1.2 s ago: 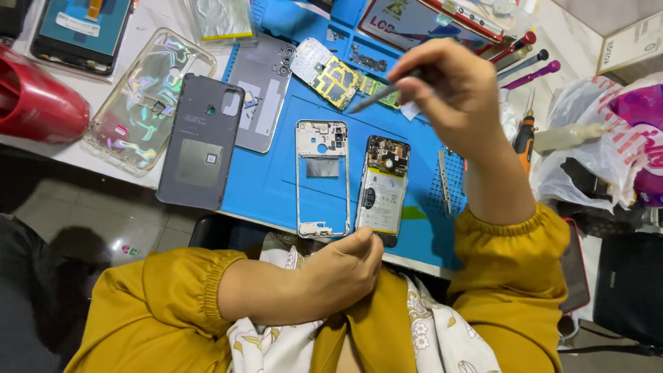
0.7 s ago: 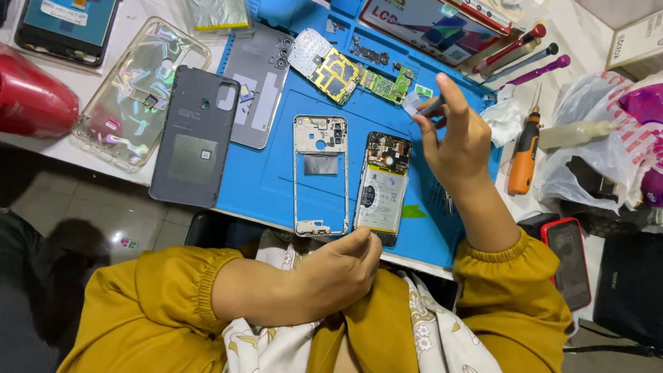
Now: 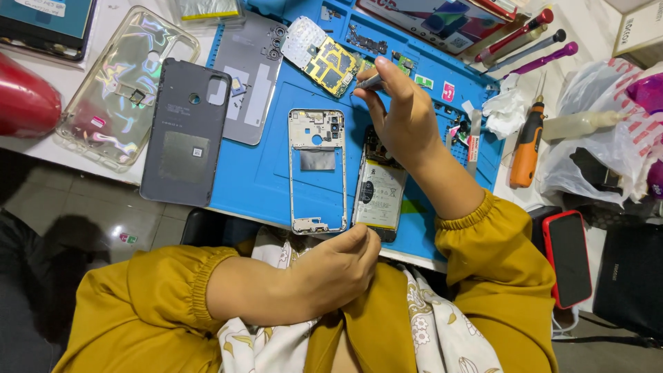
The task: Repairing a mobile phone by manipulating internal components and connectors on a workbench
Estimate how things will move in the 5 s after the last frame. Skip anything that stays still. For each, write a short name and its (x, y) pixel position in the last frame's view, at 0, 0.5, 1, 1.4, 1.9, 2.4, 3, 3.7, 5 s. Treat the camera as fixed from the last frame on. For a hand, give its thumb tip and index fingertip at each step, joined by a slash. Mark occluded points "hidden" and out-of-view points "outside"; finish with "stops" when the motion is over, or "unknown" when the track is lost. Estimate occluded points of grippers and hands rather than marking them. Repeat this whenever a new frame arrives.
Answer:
gray precision screwdriver: (372, 81) (376, 78) (457, 133) (446, 248) (440, 246) (439, 243) (437, 246) (425, 273) (424, 246)
left hand: (361, 262)/(364, 236) (361, 259)/(363, 235) (361, 256)/(368, 234) (370, 251)/(374, 232) stops
right hand: (358, 90)/(381, 67) (362, 87)/(388, 61) (427, 142)/(496, 122) (429, 251)/(483, 257) (424, 250)/(473, 254) (423, 249)/(476, 246) (420, 249)/(473, 255) (428, 283)/(419, 263) (417, 255)/(451, 253)

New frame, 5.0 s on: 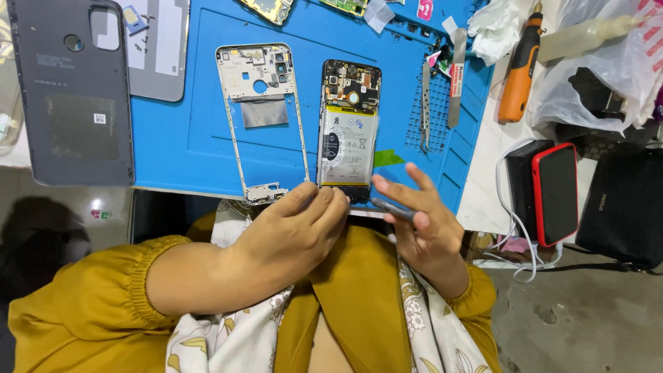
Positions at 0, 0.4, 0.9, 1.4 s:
gray precision screwdriver: (394, 209) (388, 224) (393, 216) (386, 224)
left hand: (332, 216)/(338, 201) (331, 219)/(335, 204) (318, 210)/(321, 216) (313, 214)/(321, 218)
right hand: (388, 217)/(422, 220) (385, 221)/(403, 233) (377, 218)/(420, 227) (379, 223)/(399, 240)

